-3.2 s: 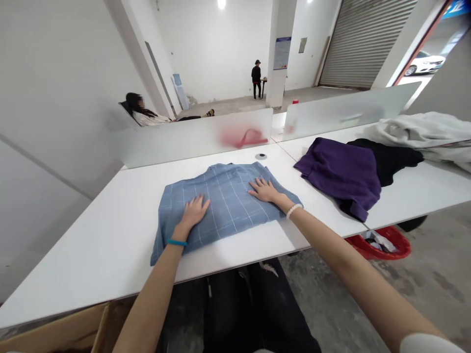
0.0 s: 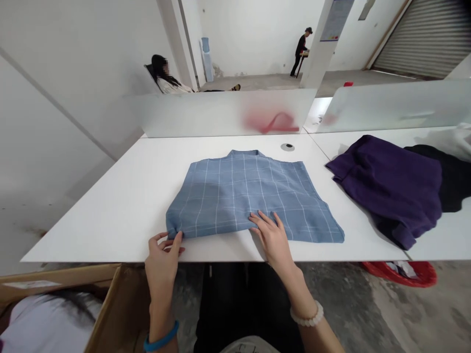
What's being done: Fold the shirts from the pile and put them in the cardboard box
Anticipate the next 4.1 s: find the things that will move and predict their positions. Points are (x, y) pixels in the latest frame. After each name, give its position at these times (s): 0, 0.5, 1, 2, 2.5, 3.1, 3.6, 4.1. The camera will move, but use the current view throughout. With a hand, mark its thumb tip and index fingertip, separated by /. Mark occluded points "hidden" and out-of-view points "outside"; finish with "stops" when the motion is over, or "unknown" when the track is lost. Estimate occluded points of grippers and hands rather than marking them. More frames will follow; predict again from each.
left hand: (179, 232)/(167, 234) (159, 228)/(159, 224) (137, 238)/(131, 239) (189, 224)/(185, 214) (187, 224)/(185, 215) (189, 226)/(185, 215) (190, 227)/(186, 215) (260, 252)/(262, 232)
right hand: (253, 226)/(247, 219) (256, 226)/(250, 219) (249, 237)/(245, 224) (306, 215)/(310, 202) (308, 218)/(309, 204) (386, 287)/(368, 265) (371, 303)/(357, 288) (293, 256)/(288, 247)

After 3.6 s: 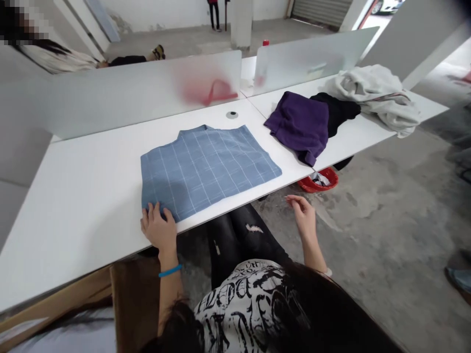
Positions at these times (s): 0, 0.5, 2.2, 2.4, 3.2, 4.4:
blue checked shirt: (206, 170) (206, 170) (204, 174) (186, 170) (178, 187) (189, 213)
left hand: (165, 207)/(158, 201) (228, 201)/(226, 188) (217, 161)/(220, 156) (161, 182)/(172, 172) (145, 228)/(128, 224) (165, 246)/(170, 242)
right hand: (293, 200)/(288, 196) (249, 194)/(245, 190) (231, 143)/(225, 137) (166, 192)/(158, 171) (175, 231)/(155, 230) (227, 208)/(228, 191)

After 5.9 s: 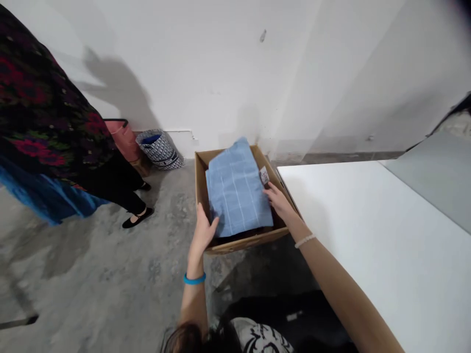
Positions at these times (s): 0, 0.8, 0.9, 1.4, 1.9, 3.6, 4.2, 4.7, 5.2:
blue checked shirt: (237, 191) outside outside outside outside outside outside outside hidden
left hand: (218, 215)/(207, 201) (339, 269)/(349, 272) (360, 293)/(372, 302) outside outside outside outside outside unknown
right hand: (265, 191)/(265, 180) outside outside unknown

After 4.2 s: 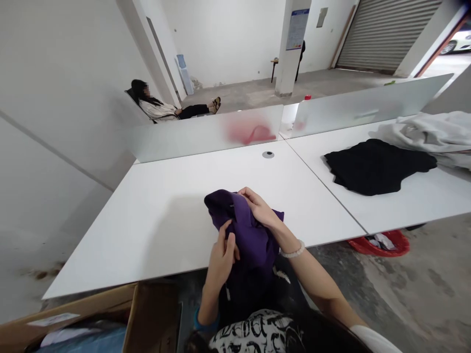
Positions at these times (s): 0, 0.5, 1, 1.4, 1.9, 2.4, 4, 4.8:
purple button-up shirt: (247, 235) (245, 241) (238, 191) (242, 216) (241, 215) (242, 213) (250, 217) (250, 217)
left hand: (228, 232)/(230, 223) (209, 201)/(204, 202) (120, 123)/(117, 120) (216, 235)/(219, 231) (215, 251)/(212, 236) (228, 216)/(227, 212) (254, 257)/(262, 259) (210, 211)/(204, 202)
right hand: (240, 196)/(240, 200) (246, 200)/(243, 200) (285, 99)/(274, 102) (259, 203)/(257, 196) (270, 222)/(265, 213) (264, 221)/(265, 219) unknown

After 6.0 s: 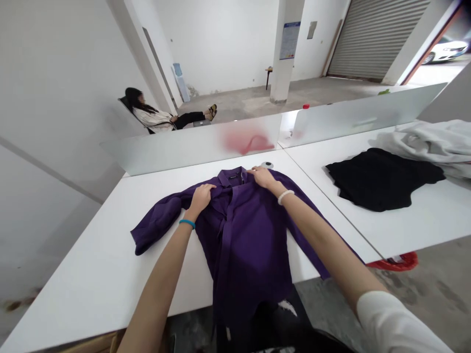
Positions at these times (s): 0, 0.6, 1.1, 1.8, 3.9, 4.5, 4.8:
purple button-up shirt: (244, 235) (247, 227) (248, 235) (260, 273) (193, 246) (200, 247) (205, 246)
left hand: (209, 191)/(216, 187) (225, 186)/(226, 185) (231, 174)/(228, 177) (236, 190)/(230, 189) (118, 250)/(95, 248) (198, 297)/(201, 291) (201, 317)/(199, 302)
right hand: (255, 176)/(248, 173) (239, 172)/(238, 172) (236, 177)/(234, 175) (238, 187)/(237, 186) (226, 137)/(226, 132) (217, 187)/(221, 178) (219, 183)/(222, 175)

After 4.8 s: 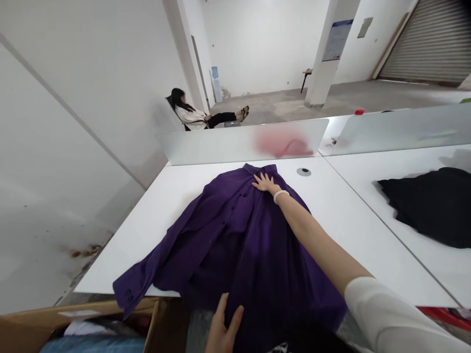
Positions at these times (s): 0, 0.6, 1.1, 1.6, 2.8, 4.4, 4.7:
purple button-up shirt: (243, 240) (239, 243) (241, 239) (246, 239) (255, 232) (257, 220) (257, 222)
left hand: (231, 307)/(228, 292) (197, 280)/(195, 268) (177, 283)/(178, 273) (215, 295)/(217, 285) (245, 247)/(241, 238) (262, 252)/(256, 232) (263, 252)/(256, 233)
right hand: (252, 182)/(255, 175) (260, 181)/(254, 175) (261, 172)/(257, 169) (258, 178)/(255, 171) (279, 182)/(274, 182) outside (403, 271)/(388, 262)

